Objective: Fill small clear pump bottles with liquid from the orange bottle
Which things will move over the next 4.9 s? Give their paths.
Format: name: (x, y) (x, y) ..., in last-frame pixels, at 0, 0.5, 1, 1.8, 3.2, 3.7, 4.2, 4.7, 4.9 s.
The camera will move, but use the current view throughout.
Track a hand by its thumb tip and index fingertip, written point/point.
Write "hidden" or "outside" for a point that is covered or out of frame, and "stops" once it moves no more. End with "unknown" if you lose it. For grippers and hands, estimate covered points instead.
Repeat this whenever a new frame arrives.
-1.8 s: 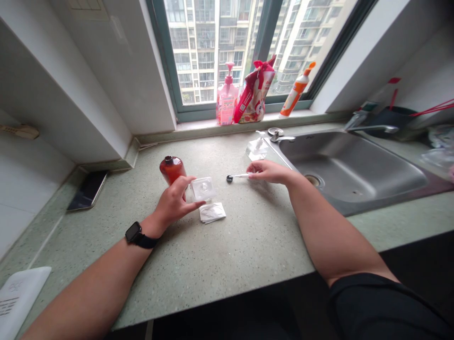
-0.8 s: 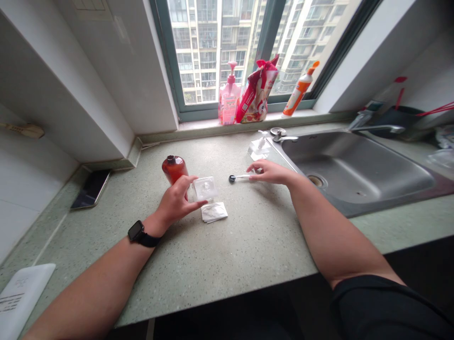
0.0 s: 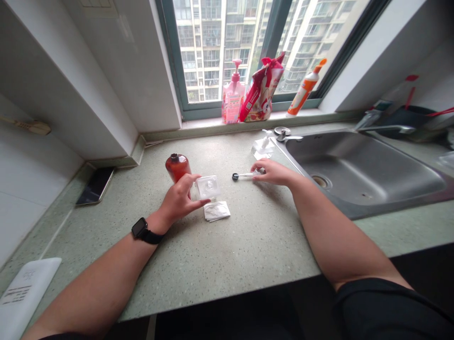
orange bottle: (178, 168) (178, 168) (178, 168) (178, 168) (193, 183) (195, 171) (195, 173) stops
small clear square bottle: (208, 187) (208, 188) (209, 186) (218, 177) (219, 145) (228, 145) (227, 152) (225, 158) (225, 158)
left hand: (209, 200)/(202, 180) (210, 201)/(202, 181) (212, 202)/(200, 178) (187, 177)/(162, 156) (198, 194)/(192, 169) (203, 181)/(189, 161) (204, 185)/(188, 163) (206, 185)/(190, 165) (206, 186)/(191, 165)
right hand: (252, 181)/(251, 175) (248, 160)/(246, 156) (216, 202)/(212, 176) (218, 190)/(221, 172) (220, 159)/(226, 139) (229, 159)/(234, 137) (230, 165)/(230, 143) (229, 171)/(224, 149) (229, 171)/(224, 150)

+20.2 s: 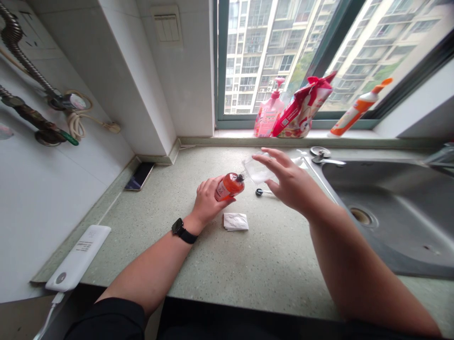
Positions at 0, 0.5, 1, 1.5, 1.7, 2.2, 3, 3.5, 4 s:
small clear square bottle: (258, 168) (258, 168) (256, 168) (254, 166) (253, 166) (250, 166) (249, 164) (246, 166) (242, 167)
right hand: (270, 178)/(252, 158) (257, 183)/(250, 157) (255, 182)/(248, 156) (255, 182)/(253, 147) (254, 183)/(257, 145) (254, 182)/(253, 146) (253, 181)/(251, 148) (253, 182)/(249, 149) (251, 183)/(245, 153)

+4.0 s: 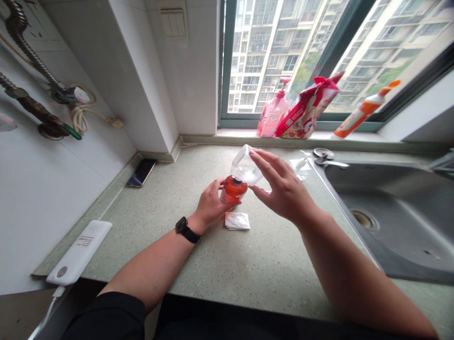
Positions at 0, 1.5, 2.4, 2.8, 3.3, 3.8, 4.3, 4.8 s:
right hand: (255, 183)/(251, 152) (254, 185)/(243, 159) (254, 186)/(239, 163) (254, 187)/(239, 163) (253, 187)/(242, 159) (254, 187)/(240, 162) stops

